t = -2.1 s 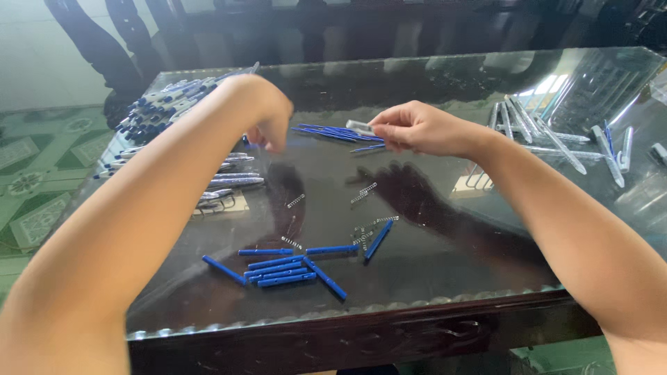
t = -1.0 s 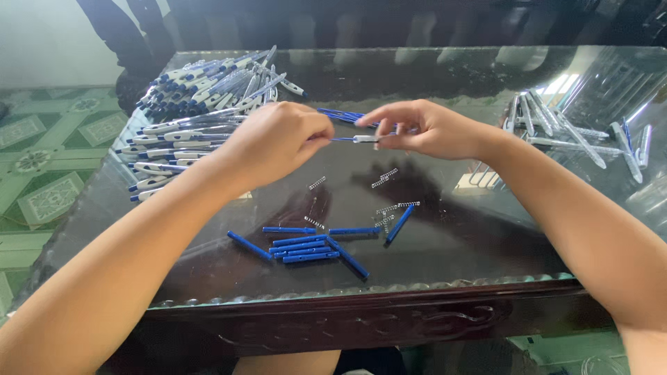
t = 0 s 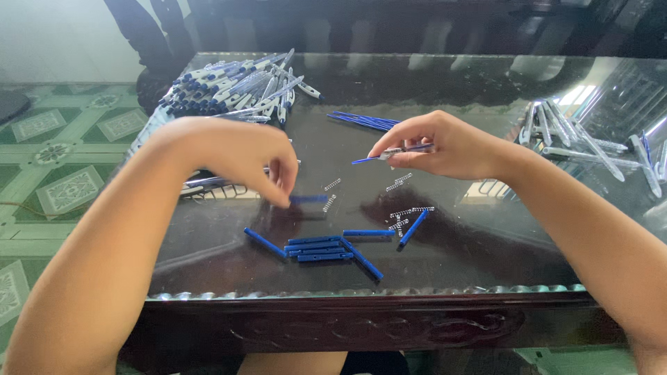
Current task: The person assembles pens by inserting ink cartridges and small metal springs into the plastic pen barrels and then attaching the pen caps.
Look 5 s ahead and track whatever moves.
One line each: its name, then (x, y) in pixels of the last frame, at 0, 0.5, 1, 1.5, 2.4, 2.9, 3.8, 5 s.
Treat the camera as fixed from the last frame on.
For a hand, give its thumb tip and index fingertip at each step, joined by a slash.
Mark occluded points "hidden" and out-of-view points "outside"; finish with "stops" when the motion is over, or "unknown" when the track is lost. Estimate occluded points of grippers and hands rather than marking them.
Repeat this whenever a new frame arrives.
clear pen barrel with white clip: (406, 151) (405, 145) (407, 137) (397, 130) (329, 121) (241, 114) (226, 116) (226, 116)
clear pen barrel with white clip: hidden hidden hidden hidden hidden (527, 125) (411, 113) (431, 118)
blue tubular pen cap: (307, 199) (329, 160) (345, 143) (353, 130) hidden hidden hidden hidden
left hand: (284, 206)/(282, 202) (303, 166)/(304, 166) (314, 152)/(313, 152) (336, 132)/(325, 141) (295, 109)/(279, 123) (218, 113)/(194, 119) (363, 126)/(364, 116) (377, 123)/(367, 130)
right hand: (387, 161)/(369, 156) (385, 151)/(365, 148) (389, 144)/(369, 139) (386, 134)/(377, 120) (407, 115)/(400, 85) (563, 115)/(523, 121) (416, 119)/(413, 112) (415, 142)/(433, 141)

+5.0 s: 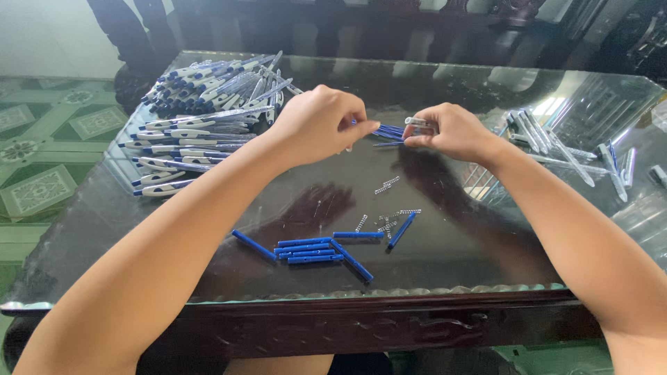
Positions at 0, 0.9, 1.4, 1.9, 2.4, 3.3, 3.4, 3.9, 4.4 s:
clear pen barrel with white clip: (419, 123) (416, 92) (413, 93) (391, 128) (435, 112) (428, 115) (427, 117) (425, 122) (405, 120)
thin blue ink cartridge: (367, 126) (392, 76) (387, 92) (389, 103) (392, 113) (387, 118) (385, 120) (383, 126) hidden
blue tubular pen cap: (357, 235) (357, 235) (357, 235) (357, 235) (363, 236) (345, 129) (347, 130) (347, 133) (364, 125)
left hand: (370, 126)/(360, 132) (377, 97)/(377, 104) (367, 96)/(377, 91) (379, 137)/(391, 75) (355, 241)/(343, 226) (321, 138)/(322, 137) (324, 141)/(325, 139) (322, 142)/(324, 142) (341, 135)/(346, 132)
right hand: (403, 146)/(421, 145) (405, 102)/(390, 96) (415, 86)/(392, 77) (391, 133)/(372, 122) (426, 116)/(410, 115) (423, 114)/(400, 118) (419, 120)/(397, 122) (415, 125)/(394, 126) (405, 129)/(382, 112)

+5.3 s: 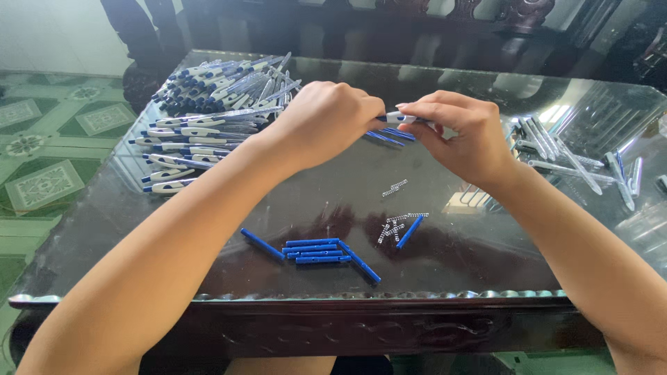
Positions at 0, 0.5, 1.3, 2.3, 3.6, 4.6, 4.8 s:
clear pen barrel with white clip: (406, 119) (404, 122) (236, 114) stops
clear pen barrel with white clip: hidden hidden hidden (511, 126) (423, 135) (461, 76) (459, 76)
small metal spring: (390, 192) (390, 192) (390, 192) (390, 192) hidden (395, 109) (394, 110)
left hand: (376, 119)/(363, 124) (381, 121)/(365, 121) (207, 117)/(192, 101) (368, 148)/(369, 150) (378, 183)/(380, 188) (383, 117)/(380, 122) (382, 119)/(381, 123)
right hand: (406, 121)/(400, 111) (405, 124)/(400, 115) (531, 159)/(518, 144) (503, 137)/(497, 121) (428, 142)/(415, 143) (495, 40)/(489, 51) (494, 42)/(489, 54)

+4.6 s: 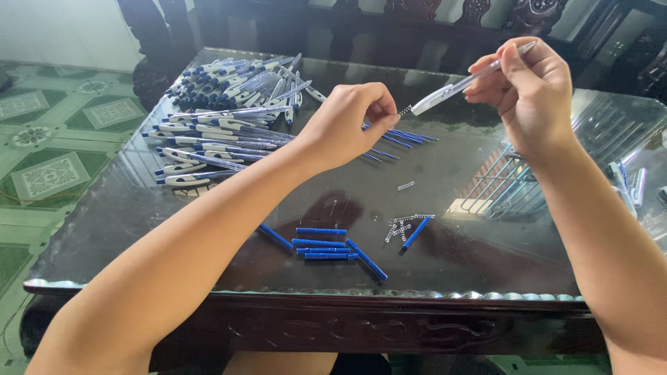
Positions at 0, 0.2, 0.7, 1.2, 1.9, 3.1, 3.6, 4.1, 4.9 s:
clear pen barrel with white clip: (469, 80) (468, 80) (438, 84) (407, 105) (432, 115) (430, 141) (436, 143) (432, 139) (431, 135)
thin blue ink cartridge: (377, 152) (377, 152) (377, 152) (377, 152) (375, 156) (389, 138) (393, 147) (388, 143) (386, 136)
blue tubular pen cap: (321, 231) (321, 231) (321, 231) (321, 231) (321, 231) (321, 231) (324, 233) (343, 152) (355, 135)
left hand: (392, 118)/(389, 123) (391, 120)/(389, 124) (386, 100)/(385, 104) (380, 78)/(386, 81) (367, 142)/(359, 147) (373, 135)/(367, 135) (313, 238)/(310, 219) (322, 159)/(330, 153) (332, 144)/(337, 141)
right hand: (504, 46)/(498, 57) (503, 48)/(498, 59) (484, 73)/(483, 76) (415, 135)/(405, 120) (423, 124)/(417, 125) (417, 143)/(398, 138) (428, 146)/(407, 151) (425, 138)/(403, 140) (421, 130)/(397, 130)

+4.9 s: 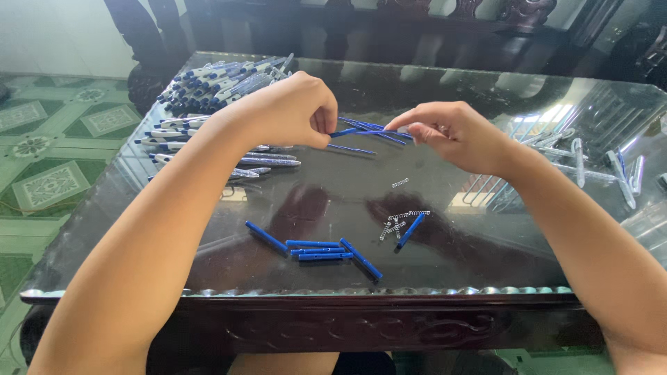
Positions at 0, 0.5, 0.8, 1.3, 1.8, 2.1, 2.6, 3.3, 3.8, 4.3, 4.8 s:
clear pen barrel with white clip: (417, 129) (415, 129) (411, 125) (395, 129) (399, 128) (291, 83) (246, 113) stops
clear pen barrel with white clip: hidden hidden hidden hidden hidden hidden (521, 141) (427, 104) (409, 155) (436, 164) (429, 159)
blue tubular pen cap: (344, 132) (347, 133) (374, 124) (369, 129) hidden hidden hidden hidden hidden hidden hidden
left hand: (321, 143)/(326, 139) (323, 141)/(327, 137) (354, 127)/(357, 127) (369, 131)/(349, 133) (375, 131)/(371, 125) (250, 77)/(242, 83) (223, 112)/(212, 91) (386, 112)/(370, 136) (415, 170)/(397, 157) (391, 173)/(385, 168) (402, 157)/(401, 151)
right hand: (410, 125)/(386, 126) (412, 125)/(388, 125) (402, 130)/(391, 117) (395, 139)/(385, 120) (397, 139)/(386, 104) (501, 122)/(475, 117) (525, 148)/(519, 141) (440, 96)/(448, 88) (419, 167)/(384, 132) (428, 181)/(415, 177) (413, 172)/(397, 167)

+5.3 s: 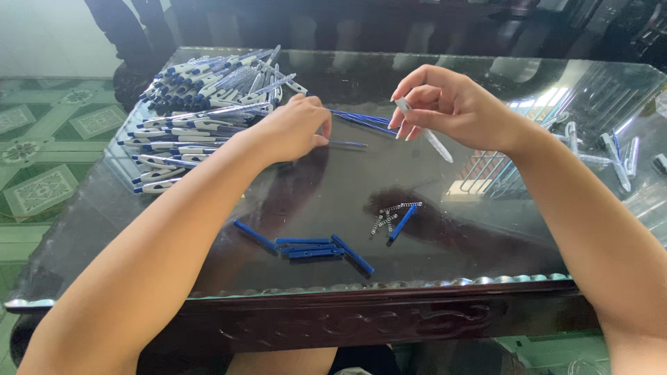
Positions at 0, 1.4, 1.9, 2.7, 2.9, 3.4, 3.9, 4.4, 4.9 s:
clear pen barrel with white clip: (425, 130) (409, 130) (434, 110) (439, 111) (434, 117) (435, 113) (418, 114) (400, 117) (396, 131)
thin blue ink cartridge: (340, 144) (373, 129) (386, 106) (391, 116) (391, 121) (394, 118) hidden hidden hidden
blue tubular pen cap: (403, 222) (403, 222) (409, 214) (355, 111) (358, 115) (358, 119) (374, 118) (369, 107) (368, 128)
left hand: (325, 141)/(324, 138) (373, 140)/(369, 112) (421, 232)/(398, 194) (341, 119)/(349, 111) (347, 120)/(358, 115) (341, 124)/(354, 116) (354, 122)/(364, 117) (349, 111)/(345, 111) (374, 131)/(348, 129)
right hand: (406, 114)/(397, 102) (400, 137)/(383, 131) (419, 120)/(408, 110) (424, 121)/(408, 118) (417, 126)/(402, 126) (421, 122)/(404, 118) (408, 125)/(391, 111) (392, 132)/(386, 110) (394, 136)/(381, 129)

